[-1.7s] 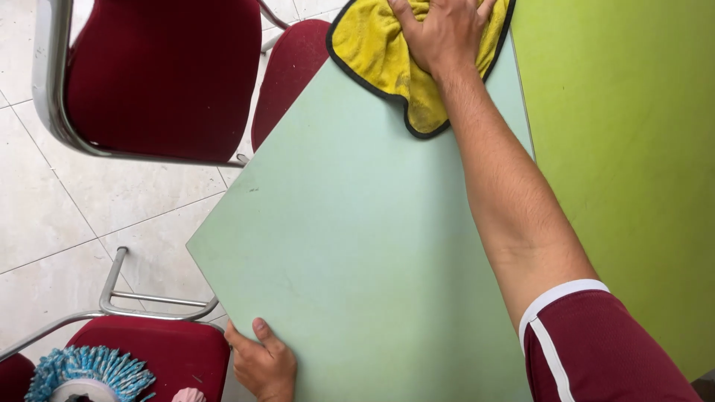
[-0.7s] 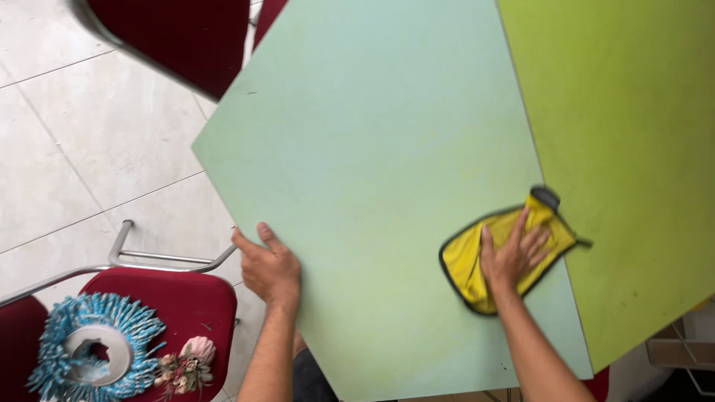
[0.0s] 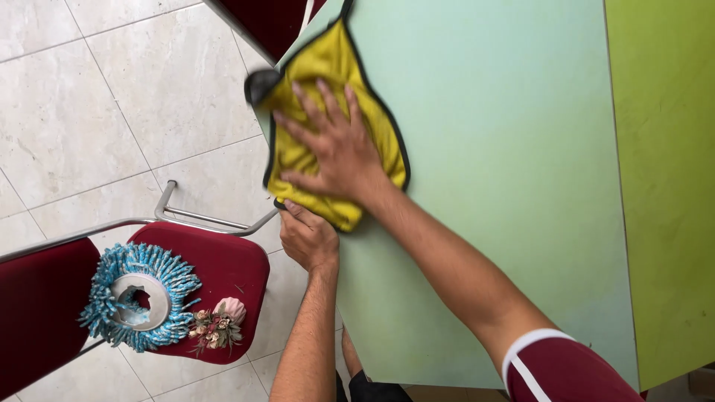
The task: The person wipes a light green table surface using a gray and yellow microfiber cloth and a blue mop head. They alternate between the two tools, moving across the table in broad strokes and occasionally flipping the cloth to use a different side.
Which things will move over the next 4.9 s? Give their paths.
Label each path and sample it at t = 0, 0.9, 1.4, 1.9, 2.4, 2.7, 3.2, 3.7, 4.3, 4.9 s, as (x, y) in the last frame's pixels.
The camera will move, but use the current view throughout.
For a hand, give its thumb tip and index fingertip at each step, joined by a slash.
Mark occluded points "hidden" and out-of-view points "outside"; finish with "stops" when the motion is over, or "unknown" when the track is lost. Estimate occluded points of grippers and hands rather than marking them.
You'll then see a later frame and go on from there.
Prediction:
yellow and gray microfiber cloth: (330, 128) (320, 112) (325, 163) (346, 202) (314, 142) (417, 317) (344, 147) (374, 249) (506, 271) (514, 366)
left hand: (286, 200)/(296, 210) (279, 198)/(278, 188) (283, 205)/(260, 191) (282, 206)/(255, 191) (273, 217)/(246, 203) (274, 210)/(264, 191) (276, 203)/(281, 186) (253, 218)/(254, 204) (336, 296)/(329, 281) (333, 302)/(327, 291)
right hand: (281, 165)/(280, 103) (284, 85)/(292, 48) (288, 164)/(271, 130) (304, 224)/(296, 186) (271, 154)/(280, 100) (384, 316)/(394, 281) (287, 141)/(307, 88) (337, 270)/(332, 238) (488, 239)/(530, 228) (469, 384)/(487, 349)

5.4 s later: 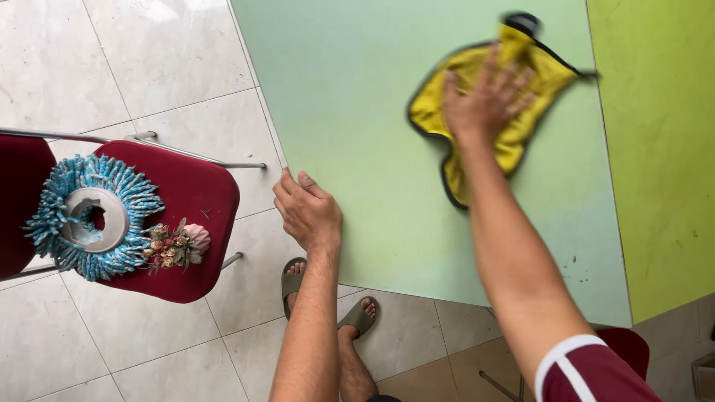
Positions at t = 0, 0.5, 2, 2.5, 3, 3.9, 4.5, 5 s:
yellow and gray microfiber cloth: (492, 106) (487, 262) (305, 137) (323, 179) (312, 35) (313, 59) (330, 222) (339, 164)
left hand: (300, 176)/(287, 171) (297, 175)/(279, 158) (280, 197)/(260, 177) (330, 148)/(279, 138) (278, 2)/(265, 2) (287, 37)/(281, 41) (315, 196)/(292, 190) (307, 142)/(304, 145)
right hand: (447, 75)/(501, 51) (440, 273)/(459, 247) (272, 169)/(284, 160) (389, 52)/(406, 8) (392, 31)/outside (395, 18)/outside (345, 109)/(346, 61) (347, 121)/(353, 76)

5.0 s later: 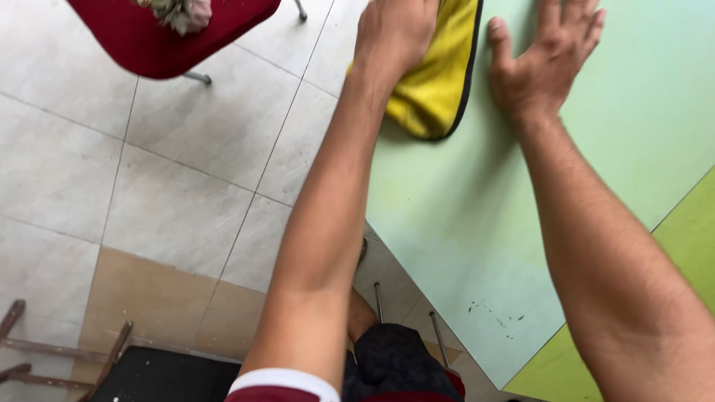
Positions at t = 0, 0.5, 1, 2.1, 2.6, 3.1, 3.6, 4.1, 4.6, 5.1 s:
yellow and gray microfiber cloth: (427, 61) (392, 173) (443, 243) (501, 339) (236, 85) (176, 22) (92, 16) stops
blue round mop head: outside outside outside outside outside outside outside outside outside (630, 276)
left hand: outside/(413, 3) (353, 183)/(349, 172) (437, 277)/(407, 258) (497, 358)/(473, 335) (195, 123)/(170, 108) outside outside outside (509, 33)/(552, 8) (455, 70)/(435, 11)
right hand: (492, 19)/outside (496, 70)/(532, 35) (456, 206)/(493, 166) (465, 208)/(499, 170) (462, 201)/(493, 161) (468, 168)/(499, 154) (457, 129)/(493, 131) (460, 133)/(497, 137) (482, 80)/(605, 10) (578, 256)/(663, 224)

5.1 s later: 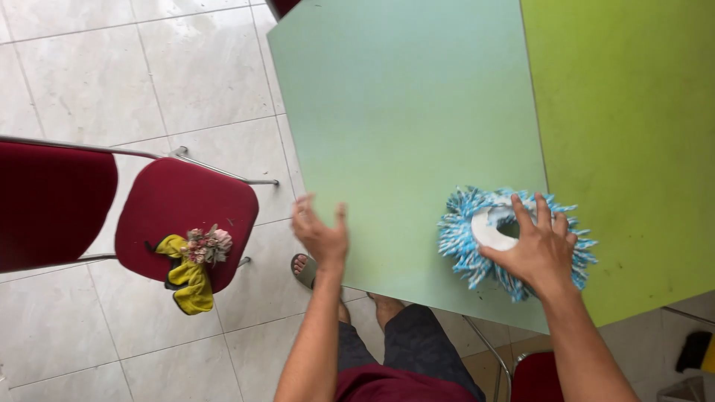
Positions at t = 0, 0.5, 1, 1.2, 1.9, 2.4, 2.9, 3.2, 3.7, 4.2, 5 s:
blue round mop head: (512, 238) (412, 104) (482, 104) (382, 67) (427, 16) (419, 13) (374, 38) outside (336, 114) (520, 118) (512, 280)
left hand: (347, 212)/(321, 199) (312, 204)/(307, 206) (319, 199)/(309, 205) (315, 203)/(306, 206) (311, 211)/(317, 216) (313, 216)/(314, 218) (309, 215)/(315, 217) (309, 214)/(315, 216) (310, 210)/(311, 213) (312, 211)/(312, 212) (315, 209)/(303, 210)
right hand: (475, 248)/(509, 197) (365, 126)/(402, 75) (446, 116)/(474, 70) (357, 99)/(375, 42) (385, 19)/outside (391, 28)/outside (356, 45)/outside outside (331, 145)/(332, 79) (476, 125)/(527, 106) (478, 283)/(524, 267)

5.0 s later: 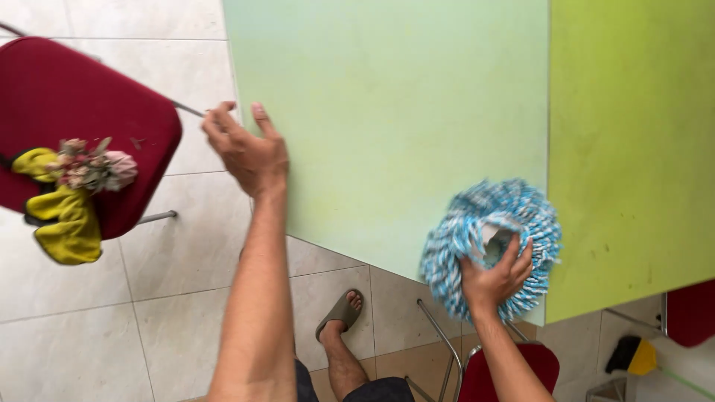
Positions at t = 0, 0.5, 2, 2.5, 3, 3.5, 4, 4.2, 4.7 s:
yellow and gray microfiber cloth: (61, 210) (61, 210) (87, 210) (45, 267) (309, 193) (453, 46) (470, 62) (470, 62) outside
blue round mop head: (492, 250) (299, 25) (15, 98) stops
left hand: (252, 106)/(233, 106) (232, 106)/(188, 94) (51, 201)/(33, 202) (14, 285)/outside (379, 261)/(399, 254) outside (370, 196)/(372, 172) (329, 191)/(310, 160) (293, 110)/(251, 77)
right hand: (457, 246)/(514, 230) (198, 52)/outside (367, 98)/(403, 93) (373, 104)/(409, 97) (382, 124)/(366, 151) outside (496, 187)/(483, 192) (482, 199)/(483, 200) outside

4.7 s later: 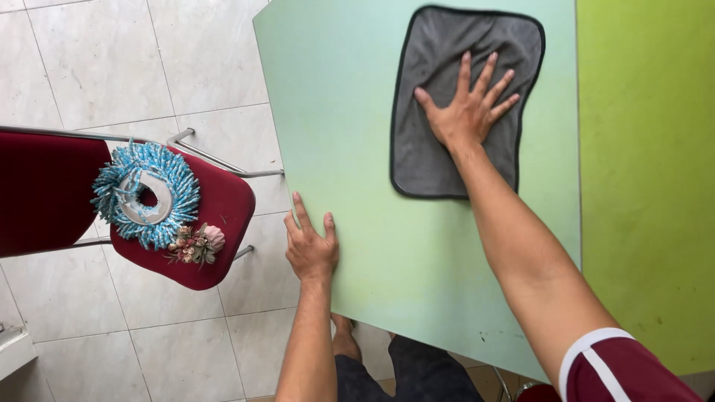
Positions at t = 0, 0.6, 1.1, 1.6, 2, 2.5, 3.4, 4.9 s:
yellow and gray microfiber cloth: (464, 103) (446, 214) (352, 190) (391, 210) (420, 68) (397, 156) (401, 38) (489, 116)
left hand: (327, 214)/(294, 194) (304, 213)/(285, 195) (303, 214)/(284, 199) (303, 213)/(285, 195) (302, 214)/(283, 197) (303, 213)/(284, 195) (305, 212)/(287, 196) (293, 212)/(300, 221)
right hand: (415, 92)/(463, 52) (410, 214)/(434, 169) (350, 187)/(368, 145) (411, 155)/(432, 146) (415, 117)/(417, 108) (408, 178)/(420, 151) (363, 41)/(410, 1) (454, 102)/(492, 76)

